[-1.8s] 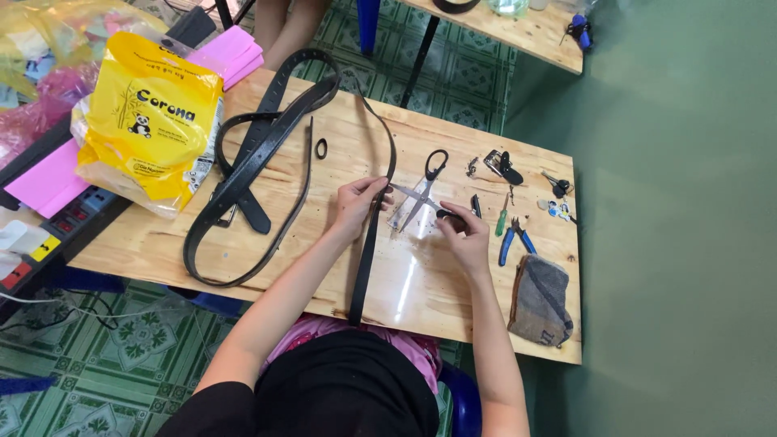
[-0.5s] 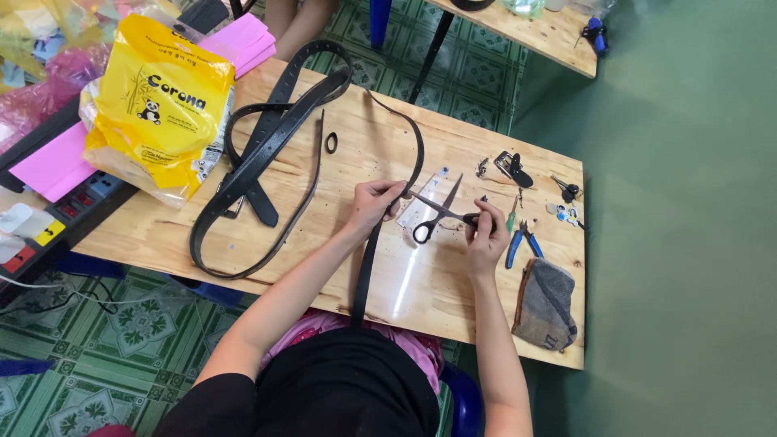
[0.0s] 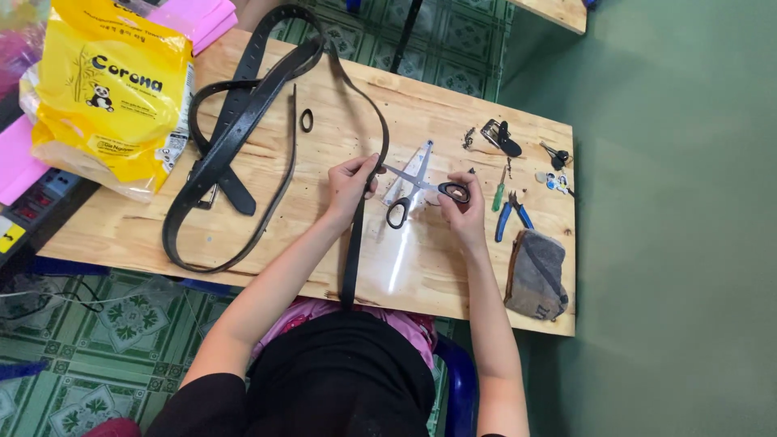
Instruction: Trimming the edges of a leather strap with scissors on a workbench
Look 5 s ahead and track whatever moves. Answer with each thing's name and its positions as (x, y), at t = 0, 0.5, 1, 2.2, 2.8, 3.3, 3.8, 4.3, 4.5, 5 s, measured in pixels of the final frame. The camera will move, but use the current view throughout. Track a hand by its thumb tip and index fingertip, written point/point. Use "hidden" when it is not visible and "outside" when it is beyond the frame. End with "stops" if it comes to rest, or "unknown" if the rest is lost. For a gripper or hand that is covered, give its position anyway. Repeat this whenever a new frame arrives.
right hand: (444, 191)/(451, 176) (436, 198)/(438, 192) (439, 182)/(441, 172) (423, 187)/(431, 174) (431, 191)/(427, 190) (430, 188)/(426, 180) (433, 193)/(439, 185) (454, 184)/(453, 178) (453, 182)/(450, 174) (445, 190)/(439, 186)

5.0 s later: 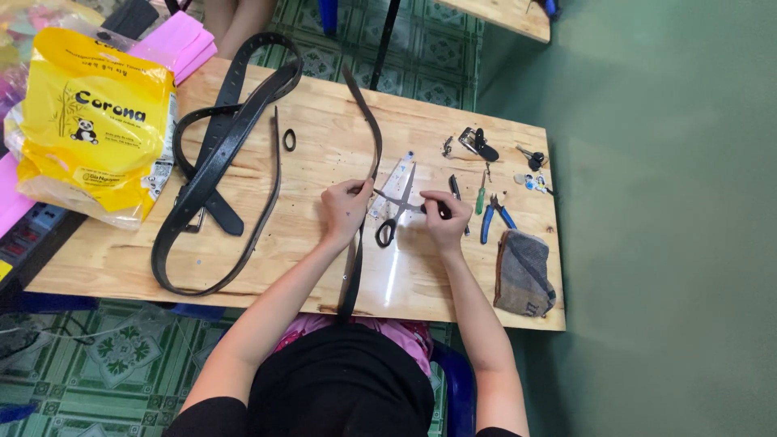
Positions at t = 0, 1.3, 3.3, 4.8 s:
black-handled scissors: (403, 205) (444, 187) (453, 165) (446, 156)
right hand: (426, 196)/(421, 193) (471, 184)/(470, 178) (469, 181)/(465, 175) (429, 194)/(430, 163)

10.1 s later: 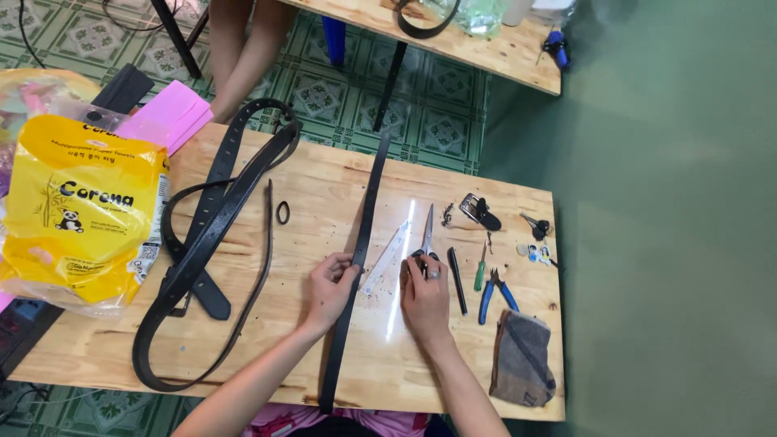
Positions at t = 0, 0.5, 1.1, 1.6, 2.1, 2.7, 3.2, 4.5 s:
narrow black leather strap: (356, 269) (355, 259) (346, 254) (349, 262) (356, 269) (361, 271) (364, 272) (382, 284)
left hand: (356, 267)/(359, 257) (355, 256)/(356, 250) (349, 250)/(348, 240) (351, 258)/(347, 236) (356, 268)/(356, 244) (364, 270)/(363, 245) (366, 273)/(366, 246) (384, 290)/(380, 258)
right hand: (413, 273)/(409, 260) (416, 271)/(420, 252) (414, 271)/(416, 258) (410, 278)/(410, 266) (408, 283)/(407, 271) (416, 279)/(416, 269) (421, 278)/(422, 270) (388, 294)/(389, 276)

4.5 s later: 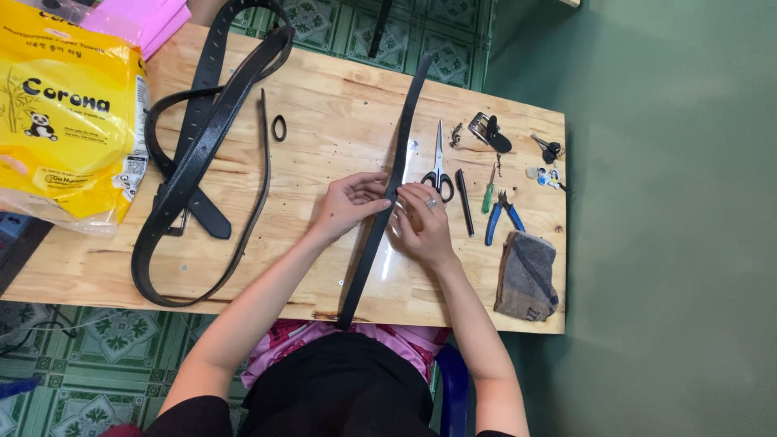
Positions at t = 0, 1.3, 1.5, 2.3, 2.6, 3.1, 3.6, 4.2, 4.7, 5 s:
narrow black leather strap: (390, 199) (399, 199) (394, 205) (398, 204) (396, 205) (396, 205) (400, 208) (394, 199) (376, 193) (376, 189)
left hand: (392, 206)/(386, 173) (372, 196)/(379, 183) (392, 216)/(387, 186) (395, 217)/(395, 195) (396, 210)/(396, 187) (395, 212)/(397, 188) (399, 214)/(401, 193) (391, 200)/(391, 179) (375, 184)/(378, 177) (374, 184)/(379, 175)
right hand: (397, 209)/(397, 190) (394, 206)/(397, 202) (394, 208)/(399, 202) (401, 205)/(412, 194) (409, 198)/(415, 188) (402, 207)/(420, 173) (402, 207)/(431, 168) (410, 198)/(423, 176) (420, 200)/(436, 185) (423, 198)/(434, 187)

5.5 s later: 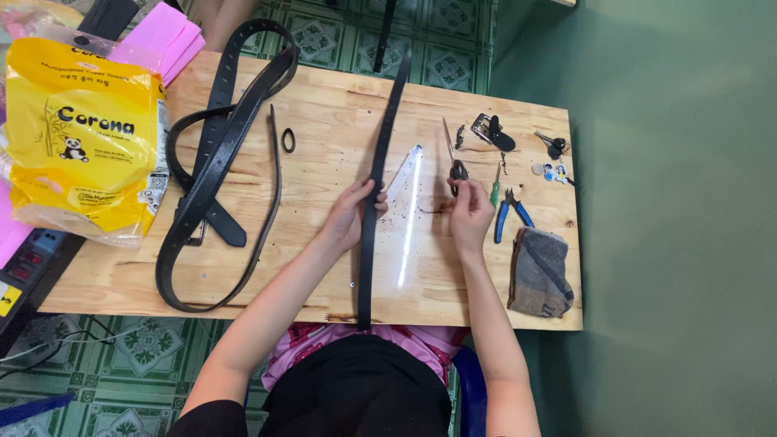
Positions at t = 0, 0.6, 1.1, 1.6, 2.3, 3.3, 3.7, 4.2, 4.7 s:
black-handled scissors: (454, 161) (415, 183) (426, 186) (431, 200) (424, 211) (430, 212) (421, 228) (430, 218) (426, 221)
narrow black leather strap: (373, 192) (366, 201) (364, 198) (370, 202) (381, 196) (384, 197) (382, 208) (385, 205) (381, 200)
left hand: (375, 184)/(381, 177) (404, 212)/(391, 177) (395, 206)/(385, 178) (401, 209)/(392, 184) (377, 195)/(388, 185) (379, 189)/(387, 188) (384, 197)/(387, 196) stops
right hand: (460, 185)/(452, 186) (404, 215)/(426, 225) (449, 191)/(458, 184) (428, 193)/(428, 189) (411, 206)/(412, 193) (423, 211)/(420, 212) (420, 228)/(417, 224) (421, 215)/(421, 231) (415, 224)/(411, 221)

